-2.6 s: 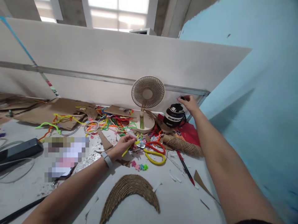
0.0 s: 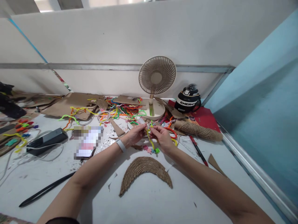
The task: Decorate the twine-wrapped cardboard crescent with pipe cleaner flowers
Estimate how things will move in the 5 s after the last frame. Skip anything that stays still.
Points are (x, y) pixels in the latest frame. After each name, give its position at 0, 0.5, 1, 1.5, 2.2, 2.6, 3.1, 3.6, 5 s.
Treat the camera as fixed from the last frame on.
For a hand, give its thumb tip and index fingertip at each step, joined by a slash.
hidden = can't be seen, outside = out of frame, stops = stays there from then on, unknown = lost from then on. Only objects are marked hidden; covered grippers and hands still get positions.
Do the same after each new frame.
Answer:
yellow pipe cleaner: (149, 133) (150, 130) (148, 128) (151, 127) (152, 128) (152, 127) (150, 127) (150, 130) (151, 131)
left hand: (148, 123)/(147, 127) (146, 123)/(146, 127) (145, 122)/(146, 126) (146, 123)/(147, 125) (150, 128)/(150, 130) (151, 127)/(149, 130) (151, 127)/(149, 129) (149, 127)/(148, 129) (150, 131)/(153, 128)

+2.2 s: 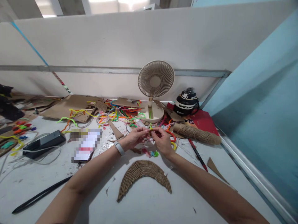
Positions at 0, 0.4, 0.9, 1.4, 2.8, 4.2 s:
yellow pipe cleaner: (150, 131) (150, 130) (149, 130) (149, 133) (150, 134) (150, 137)

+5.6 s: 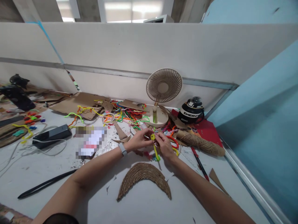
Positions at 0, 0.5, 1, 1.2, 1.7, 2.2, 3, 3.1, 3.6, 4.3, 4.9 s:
yellow pipe cleaner: (154, 143) (155, 144) (157, 146) (157, 146) (154, 146) (151, 144) (150, 137) (149, 136) (148, 140) stops
left hand: (155, 142)/(155, 134) (155, 144)/(153, 138) (154, 136)/(152, 139) (156, 136)/(152, 139) (156, 137)/(152, 138) (154, 137)/(151, 138) (154, 134)/(153, 136) (153, 132)/(154, 135) (155, 136)/(152, 137) (154, 136)/(151, 137) (154, 139)/(153, 141)

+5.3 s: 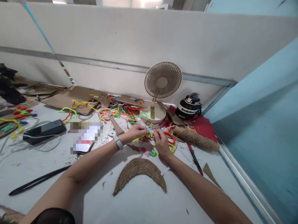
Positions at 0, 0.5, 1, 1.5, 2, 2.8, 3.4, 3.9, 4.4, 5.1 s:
yellow pipe cleaner: (145, 136) (145, 137) (146, 136) (149, 135) (151, 128) (146, 128) (143, 129) (143, 130) (144, 129) (145, 128)
left hand: (151, 133)/(149, 136) (150, 133)/(148, 136) (150, 135)/(148, 137) (148, 135)/(147, 136) (150, 126)/(152, 128) (149, 132)/(148, 135) (147, 134)/(146, 136) (147, 135)/(146, 136) (147, 133)/(145, 137) (146, 132)/(146, 136)
right hand: (155, 132)/(154, 136) (156, 131)/(154, 136) (157, 130)/(156, 136) (154, 131)/(154, 139) (157, 129)/(156, 134) (150, 135)/(153, 141) (149, 135)/(151, 142) (150, 136)/(151, 141) (151, 135)/(151, 140) (150, 133)/(152, 140)

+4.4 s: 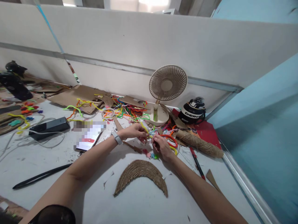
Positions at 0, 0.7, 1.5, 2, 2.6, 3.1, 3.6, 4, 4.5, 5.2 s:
yellow pipe cleaner: (147, 131) (148, 131) (148, 136) (153, 129) (155, 128) (155, 131) (154, 134) stops
left hand: (150, 136)/(148, 139) (149, 135)/(148, 138) (151, 136)/(149, 139) (156, 134)/(152, 138) (154, 131)/(151, 137) (153, 135)/(150, 139) (153, 134)/(150, 140) (154, 134)/(151, 140) (152, 132)/(151, 136) (154, 130)/(151, 138)
right hand: (153, 138)/(154, 143) (152, 135)/(154, 143) (151, 139)/(152, 146) (155, 135)/(156, 142) (155, 136)/(154, 143) (155, 138)/(154, 141) (154, 137)/(155, 133) (155, 138)/(154, 139) (159, 140)/(155, 138) (158, 138)/(153, 136)

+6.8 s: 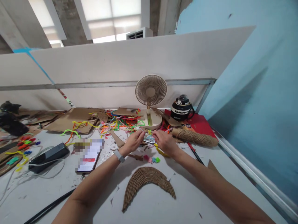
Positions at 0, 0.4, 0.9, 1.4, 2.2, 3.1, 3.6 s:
yellow pipe cleaner: (149, 133) (149, 135) (148, 137) stops
left hand: (145, 132)/(143, 139) (148, 139)/(146, 143) (147, 141)/(146, 144) (147, 142)/(147, 145) (147, 139)/(147, 146) (147, 143)/(147, 144) (147, 142)/(147, 143)
right hand: (153, 135)/(152, 136) (152, 140)/(150, 140) (150, 140)/(149, 142) (149, 138)/(151, 142) (148, 142)/(149, 141) (150, 139)/(150, 144) (151, 140)/(150, 143)

